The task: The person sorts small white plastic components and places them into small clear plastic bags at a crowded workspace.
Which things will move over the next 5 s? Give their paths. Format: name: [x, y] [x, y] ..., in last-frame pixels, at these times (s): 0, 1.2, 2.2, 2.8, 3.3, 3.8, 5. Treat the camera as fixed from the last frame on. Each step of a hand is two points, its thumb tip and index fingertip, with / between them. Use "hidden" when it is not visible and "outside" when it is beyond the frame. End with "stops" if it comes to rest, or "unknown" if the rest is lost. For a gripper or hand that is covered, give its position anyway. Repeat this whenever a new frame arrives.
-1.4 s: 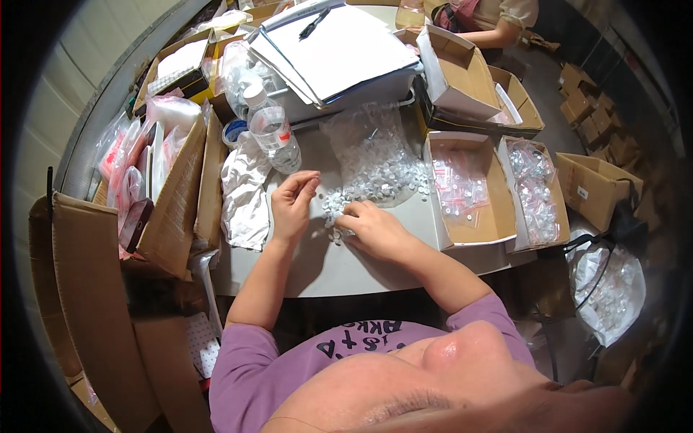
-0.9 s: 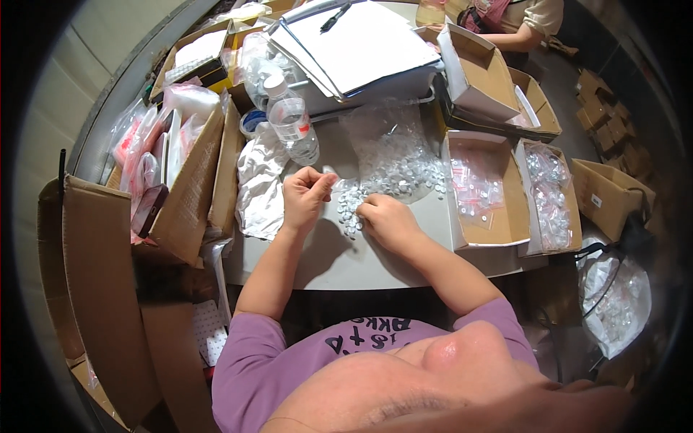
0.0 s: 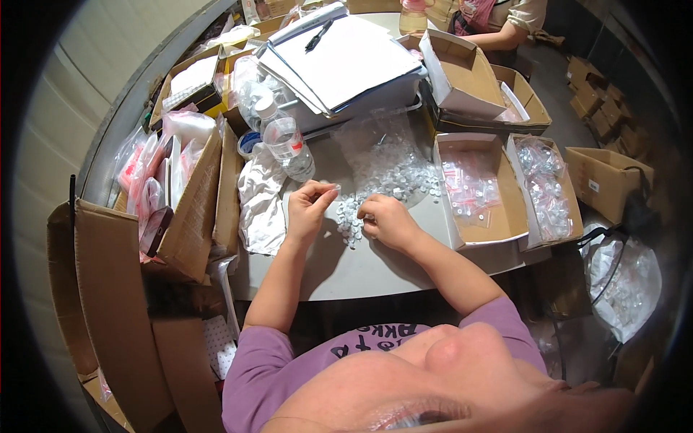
small clear zip bag: [335, 188] [357, 208] [377, 215] [374, 209] [360, 214] stops
handful of small white plastic pieces: [366, 220] [393, 200] [380, 202] hidden hidden hidden hidden
left hand: [336, 194]/[334, 190] [365, 214]/[358, 199] [379, 224]/[378, 209] [377, 220]/[371, 206] [359, 219]/[364, 206] [363, 226]/[367, 198] [355, 214]/[355, 213]
right hand: [368, 223]/[362, 215] [403, 169]/[380, 176] [402, 183]/[385, 187] [396, 192]/[374, 194] [369, 223]/[361, 210] [369, 221]/[370, 212] [365, 223]/[364, 208]

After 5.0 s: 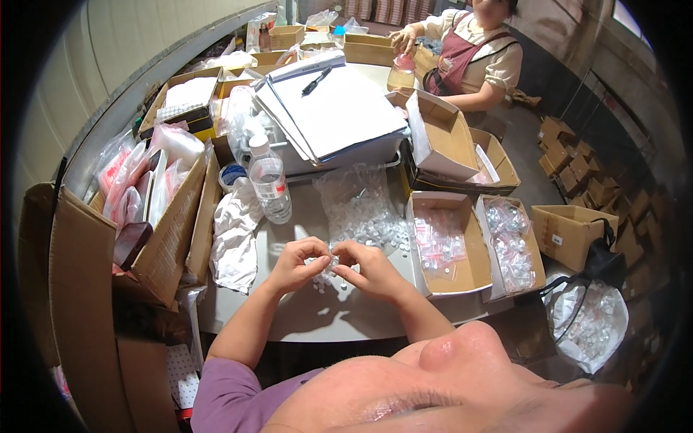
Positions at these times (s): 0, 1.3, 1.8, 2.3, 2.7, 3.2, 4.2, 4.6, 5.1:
small clear zip bag: hidden hidden hidden hidden hidden [416, 229] [333, 247] [317, 234] [317, 237]
left hand: [327, 260]/[327, 260] [330, 265]/[327, 262] [308, 248]/[311, 249] [326, 252]/[326, 243] [327, 255]/[326, 244] [338, 262]/[338, 250] [325, 249]/[324, 243] [314, 238]/[310, 236] [312, 238]/[311, 240]
right hand: [336, 270]/[337, 256] [337, 266]/[343, 260] [392, 259]/[397, 259] [471, 246]/[477, 236] [434, 253]/[440, 245] [414, 238]/[419, 235] [343, 250]/[341, 241] [337, 270]/[334, 256] [326, 286]/[317, 272]

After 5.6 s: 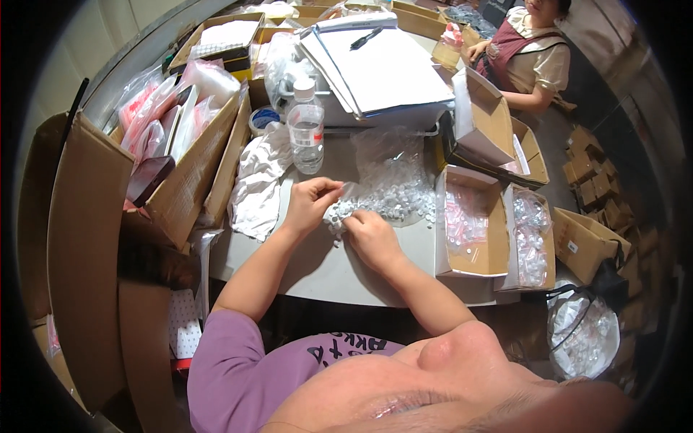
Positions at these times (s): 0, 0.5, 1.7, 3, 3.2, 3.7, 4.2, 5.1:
small clear zip bag: [348, 191] [340, 183] [348, 190] [369, 214] [370, 214] [369, 215] [370, 209] [365, 210]
handful of small white plastic pieces: hidden [365, 204] [376, 212] [379, 204] [374, 208] hidden hidden hidden
left hand: [340, 191]/[341, 187] [337, 181]/[334, 182] [344, 193]/[341, 190] [370, 228]/[368, 213] [371, 226]/[366, 213] [371, 226]/[366, 215] [374, 217]/[368, 202] [370, 221]/[368, 204]
right hand: [352, 232]/[350, 225] [364, 208]/[363, 200] [386, 192]/[367, 189] [395, 192]/[374, 193] [397, 193]/[374, 194] [400, 197]/[371, 194] [429, 225]/[399, 198] [368, 313]/[370, 313]

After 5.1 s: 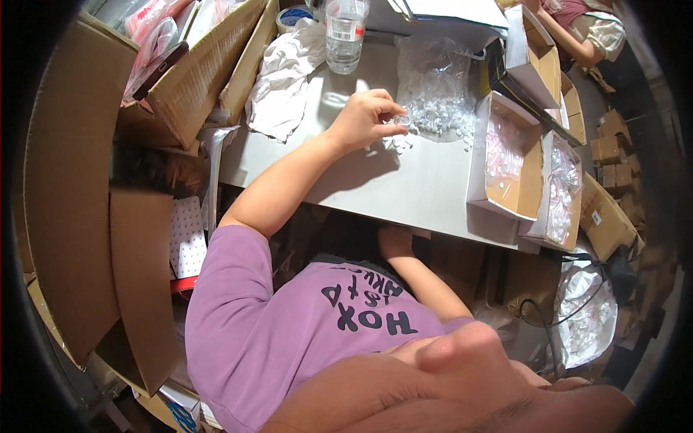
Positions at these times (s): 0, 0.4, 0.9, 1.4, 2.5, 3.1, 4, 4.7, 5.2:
small clear zip bag: [401, 119] [404, 126] [400, 122] [403, 118] [399, 124] [415, 122] hidden hidden hidden
small clear zip bag: hidden hidden hidden hidden hidden hidden hidden [446, 125] [403, 126]
left hand: [405, 132]/[404, 114] [406, 139]/[408, 121] [400, 137]/[398, 123] [400, 135]/[403, 118] [396, 120]/[392, 125] [389, 109]/[389, 114] [398, 116]/[394, 117] [406, 126]/[408, 116] [402, 122]/[404, 113]
right hand: [383, 235]/[385, 235] [397, 228]/[391, 220] [410, 121]/[408, 111] [406, 130]/[409, 124] [401, 124]/[401, 128] [417, 125]/[426, 133] [488, 169]/[491, 156] [445, 128]/[448, 135] [402, 128]/[410, 125]

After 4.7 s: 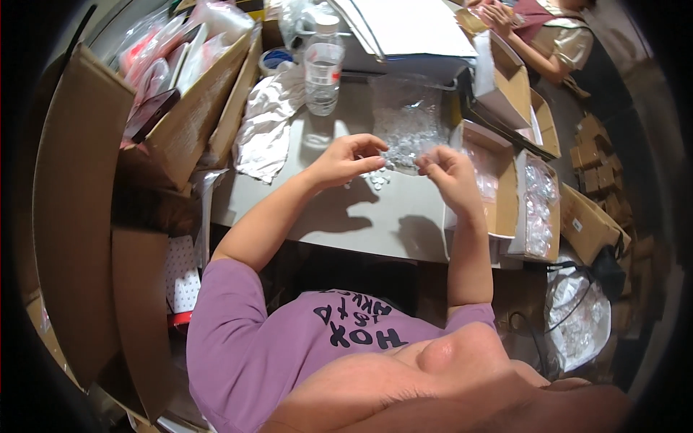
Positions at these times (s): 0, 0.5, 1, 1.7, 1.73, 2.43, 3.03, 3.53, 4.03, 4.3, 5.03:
small clear zip bag: [420, 159] [380, 163] [380, 158] [362, 135] [361, 135] [368, 146] [370, 157] [375, 173] [377, 165] [375, 174] [380, 168]
handful of small white plastic pieces: hidden hidden hidden [380, 185] [379, 186] [385, 189] [390, 192] [386, 174] [377, 166] [376, 175] hidden
left hand: [383, 163]/[385, 153] [379, 160]/[381, 151] [376, 158]/[377, 155] [363, 138]/[357, 143] [363, 137]/[356, 143] [366, 147]/[364, 145] [374, 166]/[371, 151] [376, 181]/[380, 166] [375, 177]/[381, 164] [369, 180]/[379, 169] [375, 169]/[377, 163]
right hand: [420, 163]/[423, 169] [379, 165]/[387, 161] [389, 169]/[395, 168] [378, 185]/[379, 182] [378, 186]/[379, 182] [384, 189]/[381, 184] [392, 197]/[387, 189] [388, 176]/[389, 167] [394, 173]/[388, 160] [385, 179]/[384, 167] [387, 174]/[391, 169]

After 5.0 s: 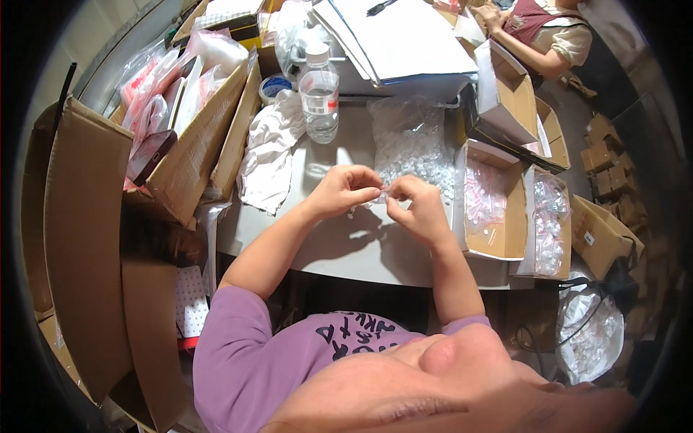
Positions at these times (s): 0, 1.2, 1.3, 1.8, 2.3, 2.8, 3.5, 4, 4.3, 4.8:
small clear zip bag: [383, 194] [557, 210] hidden hidden hidden hidden hidden hidden hidden hidden
small clear zip bag: hidden hidden hidden [485, 198] [511, 174] [357, 165] [339, 149] hidden hidden hidden
left hand: [378, 195]/[381, 189] [382, 187]/[382, 177] [380, 188]/[382, 179] [382, 191]/[382, 183] [383, 194]/[384, 182] [361, 173]/[364, 171] [331, 149]/[336, 144] [362, 161]/[366, 154] [378, 154]/[374, 153] [380, 141]/[379, 138]
right hand: [390, 199]/[394, 194] [550, 212]/[551, 218] [529, 209]/[532, 207] [481, 206]/[485, 201] [506, 180]/[501, 180] [383, 192]/[384, 188] [363, 199]/[361, 194] [391, 197]/[387, 192] [409, 192]/[404, 186] [411, 186]/[405, 177]

